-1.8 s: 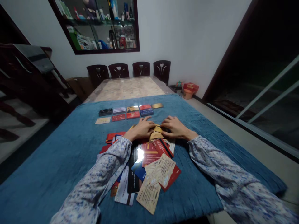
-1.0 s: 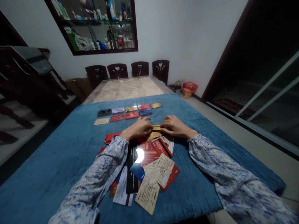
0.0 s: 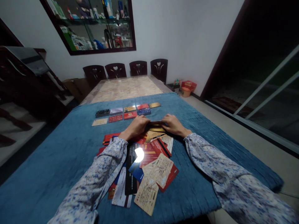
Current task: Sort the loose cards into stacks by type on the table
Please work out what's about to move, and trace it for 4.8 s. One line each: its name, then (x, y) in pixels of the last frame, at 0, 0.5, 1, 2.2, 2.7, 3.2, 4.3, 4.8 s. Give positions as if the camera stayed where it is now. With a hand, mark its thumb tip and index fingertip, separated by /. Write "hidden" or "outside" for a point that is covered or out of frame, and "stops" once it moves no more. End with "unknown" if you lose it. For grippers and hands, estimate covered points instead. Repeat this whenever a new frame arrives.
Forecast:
left hand: (145, 124)/(149, 125) (144, 123)/(149, 123) (146, 124)/(150, 123) (146, 121)/(150, 121) (143, 122)/(146, 118) (144, 125)/(146, 118) (145, 126)/(146, 118) (147, 124)/(147, 121)
right hand: (161, 125)/(159, 125) (160, 120)/(158, 122) (159, 118)/(157, 118) (159, 120)/(156, 119) (160, 120)/(156, 118) (158, 121)/(154, 117) stops

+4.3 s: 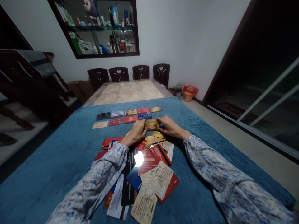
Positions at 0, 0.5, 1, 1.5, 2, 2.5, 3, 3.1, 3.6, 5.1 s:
gold card with reddish print: (152, 125) (154, 124) (155, 118) (156, 110) stops
left hand: (145, 130)/(147, 123) (147, 129)/(148, 125) (150, 123)/(149, 119) (151, 116)/(150, 113) (151, 112)/(151, 111) (151, 113)/(151, 113) (151, 113)/(151, 113) (151, 113)/(150, 113) (151, 113)/(151, 112) (149, 120)/(152, 118)
right hand: (159, 128)/(156, 124) (160, 127)/(157, 122) (163, 121)/(161, 119) (163, 113)/(161, 112) (163, 111)/(160, 109) (161, 111)/(159, 109) (162, 111)/(159, 111) (162, 111)/(159, 111) (163, 111)/(159, 111) (168, 117)/(164, 118)

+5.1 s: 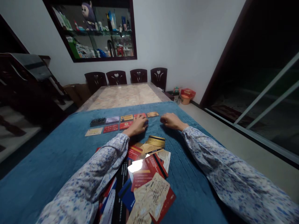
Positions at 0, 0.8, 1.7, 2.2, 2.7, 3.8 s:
gold card with black magnetic stripe: (156, 142) (156, 142) (155, 142) (154, 139) (155, 137) (158, 129)
left hand: (146, 126)/(149, 123) (148, 142)/(151, 138) (150, 143)/(153, 140) (148, 138)/(151, 138) (147, 136)/(151, 137) (147, 135)/(150, 133)
right hand: (165, 122)/(161, 123) (161, 137)/(159, 136) (160, 144)/(158, 141) (159, 139)/(158, 139) (161, 137)/(158, 138) (161, 128)/(158, 126)

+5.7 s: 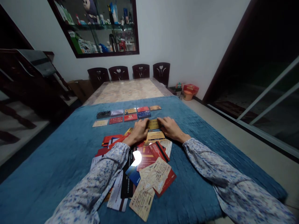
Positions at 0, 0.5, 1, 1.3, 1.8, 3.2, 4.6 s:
gold card with black magnetic stripe: (154, 124) (153, 124) (154, 125) (154, 125) (156, 121) (156, 107) (155, 108)
left hand: (146, 129)/(150, 122) (147, 130)/(149, 120) (147, 130)/(149, 121) (148, 130)/(150, 122) (150, 126)/(151, 120) (151, 111)/(152, 109) (151, 112)/(151, 111)
right hand: (163, 128)/(157, 119) (161, 128)/(156, 118) (161, 128)/(156, 120) (161, 128)/(157, 121) (163, 125)/(158, 118) (162, 110)/(159, 106) (161, 109)/(158, 108)

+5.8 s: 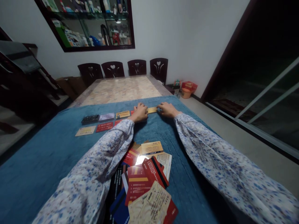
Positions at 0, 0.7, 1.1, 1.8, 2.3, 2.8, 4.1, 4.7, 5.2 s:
gold card with black lettered band: (152, 148) (152, 148) (152, 148) (152, 148) (152, 148) (151, 146) (150, 142) (148, 137) (148, 135)
left hand: (147, 114)/(148, 112) (144, 123)/(146, 119) (144, 132)/(146, 129) (143, 145)/(145, 143) (145, 154)/(144, 153) (145, 153)/(145, 150) (144, 145)/(145, 146) (140, 138)/(143, 140) (138, 138)/(145, 132)
right hand: (160, 112)/(156, 108) (161, 117)/(159, 119) (161, 125)/(159, 126) (160, 140)/(156, 137) (159, 153)/(156, 145) (158, 152)/(155, 144) (156, 145)/(154, 144) (157, 135)/(153, 135) (157, 134)/(152, 130)

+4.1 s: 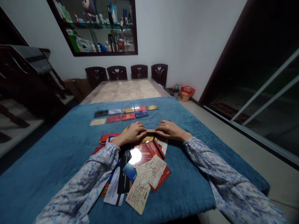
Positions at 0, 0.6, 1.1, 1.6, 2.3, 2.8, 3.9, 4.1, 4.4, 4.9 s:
gold card with black lettered band: (151, 131) (150, 127) (149, 126) (150, 124) (149, 124) (149, 124) (139, 122) (136, 121) (133, 117) (131, 113)
left hand: (146, 133)/(147, 135) (143, 129)/(145, 131) (141, 129)/(147, 124) (141, 128)/(145, 124) (142, 128)/(145, 123) (141, 129)/(145, 121) (132, 127)/(135, 119) (130, 125)/(133, 119) (127, 123)/(129, 116) (125, 118)/(127, 113)
right hand: (156, 133)/(155, 133) (157, 126)/(154, 127) (157, 126)/(153, 123) (157, 127)/(153, 123) (157, 127)/(152, 120) (156, 126)/(152, 118) (145, 125)/(141, 117) (142, 123)/(140, 118) (139, 121)/(137, 115) (136, 115)/(135, 113)

